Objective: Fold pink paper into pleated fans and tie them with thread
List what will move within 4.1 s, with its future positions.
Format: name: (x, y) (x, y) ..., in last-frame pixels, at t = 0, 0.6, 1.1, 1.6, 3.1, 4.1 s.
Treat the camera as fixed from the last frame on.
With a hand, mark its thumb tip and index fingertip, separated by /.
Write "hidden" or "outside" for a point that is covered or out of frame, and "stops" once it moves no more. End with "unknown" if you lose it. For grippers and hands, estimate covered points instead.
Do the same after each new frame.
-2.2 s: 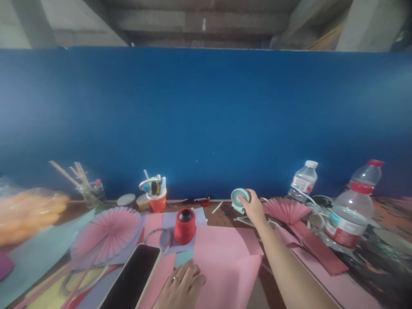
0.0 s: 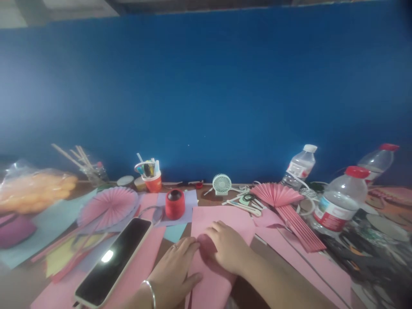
left hand: (196, 276)/(200, 245) (184, 289)/(195, 255) (186, 301)/(199, 258) outside/(204, 268) outside/(212, 287) outside/(212, 298)
right hand: (211, 246)/(206, 241) (204, 247)/(208, 225) (202, 240)/(205, 225) (199, 248)/(201, 223) (209, 239)/(209, 219) (209, 240)/(209, 220)

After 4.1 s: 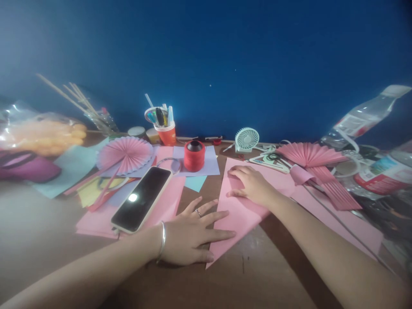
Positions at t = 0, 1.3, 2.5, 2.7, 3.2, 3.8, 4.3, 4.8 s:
left hand: (212, 261)/(237, 235) (213, 266)/(230, 216) (224, 268)/(245, 238) unknown
right hand: (229, 190)/(228, 173) (230, 183)/(237, 185) (229, 184)/(235, 185) (228, 184)/(236, 186) (229, 183)/(236, 186) (229, 184)/(235, 186) (229, 185)/(235, 186) (230, 181)/(235, 184)

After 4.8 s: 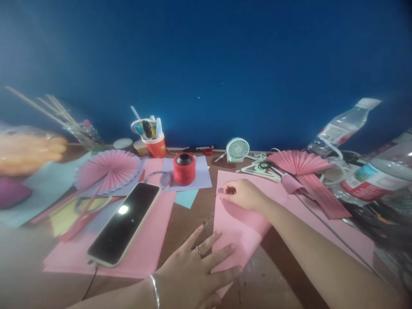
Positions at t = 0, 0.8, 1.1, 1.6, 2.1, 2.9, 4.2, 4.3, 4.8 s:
left hand: (212, 293)/(243, 269) (216, 292)/(243, 265) (214, 295)/(242, 268) (214, 295)/(243, 269) (214, 291)/(242, 268) (217, 292)/(242, 271) (216, 295)/(243, 270) (218, 296)/(243, 271) (222, 295)/(244, 271)
right hand: (223, 195)/(229, 198) (222, 195)/(228, 197) (222, 196)/(227, 197) (223, 195)/(215, 195) (223, 195)/(215, 196) (224, 202)/(216, 197) (221, 211)/(217, 195) stops

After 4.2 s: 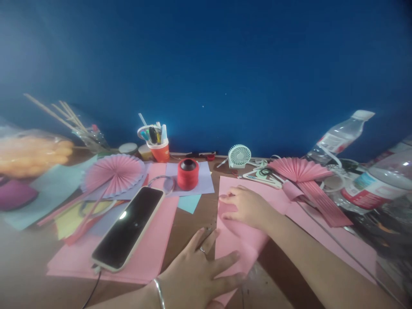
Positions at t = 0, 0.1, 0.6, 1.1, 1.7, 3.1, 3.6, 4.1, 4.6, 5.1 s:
diagonally folded pink paper sheet: (241, 227) (241, 227) (240, 227) (240, 226) (236, 229) (238, 236) (236, 235) (239, 228) (235, 235) (235, 234)
left hand: (220, 303)/(247, 277) (223, 303)/(248, 277) (226, 302)/(249, 278) (223, 299)/(246, 276) (229, 308)/(249, 276) (224, 276)/(229, 276) outside/(243, 293) (228, 305)/(241, 296) outside/(232, 305) (215, 270)/(214, 224)
right hand: (224, 216)/(220, 200) (223, 216)/(220, 200) (223, 215)/(220, 200) (223, 214)/(218, 200) (230, 243)/(219, 201) (238, 250)/(220, 200) (236, 260)/(217, 201) (259, 245)/(237, 192) (234, 226)/(234, 203) (233, 227)/(234, 205)

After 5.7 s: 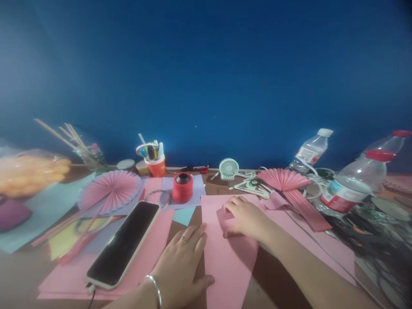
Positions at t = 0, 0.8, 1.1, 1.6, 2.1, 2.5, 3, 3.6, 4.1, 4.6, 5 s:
diagonally folded pink paper sheet: (229, 244) (229, 246) (228, 244) (229, 241) (223, 243) (225, 251) (231, 250) (227, 247) (230, 247) (225, 251) (222, 254)
left hand: (208, 279)/(210, 236) (209, 278)/(209, 237) (210, 277)/(209, 236) (208, 275)/(209, 235) (208, 281)/(209, 238) (205, 276)/(212, 236) (200, 277)/(212, 239) (197, 274)/(212, 240) (199, 273)/(214, 238) (205, 267)/(207, 240) (205, 251)/(208, 234)
right hand: (225, 240)/(227, 214) (240, 259)/(226, 211) (251, 242)/(241, 197) (266, 203)/(263, 184) (223, 248)/(217, 215) (220, 252)/(211, 224) (215, 262)/(209, 230) (216, 259)/(209, 227) (219, 250)/(211, 229) (223, 242)/(214, 235) (219, 261)/(218, 223)

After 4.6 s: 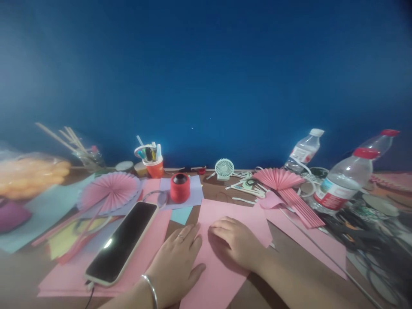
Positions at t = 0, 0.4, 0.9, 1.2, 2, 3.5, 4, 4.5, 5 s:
diagonally folded pink paper sheet: (220, 249) (218, 252) (220, 253) (218, 252) (220, 246) (205, 245) (208, 239) (208, 202) (243, 283)
left hand: (201, 264)/(204, 238) (201, 249)/(204, 233) (206, 241)/(205, 233) (205, 245)/(208, 229) (207, 248)/(204, 233) (182, 218)/(178, 208) (190, 222)/(188, 210) (186, 199)/(182, 186) (197, 276)/(210, 279)
right hand: (218, 240)/(210, 234) (215, 259)/(214, 222) (222, 234)/(221, 216) (242, 206)/(240, 198) (250, 201)/(253, 196) (250, 207)/(257, 208) (249, 211)/(245, 203) (259, 188)/(260, 169) (291, 269)/(274, 268)

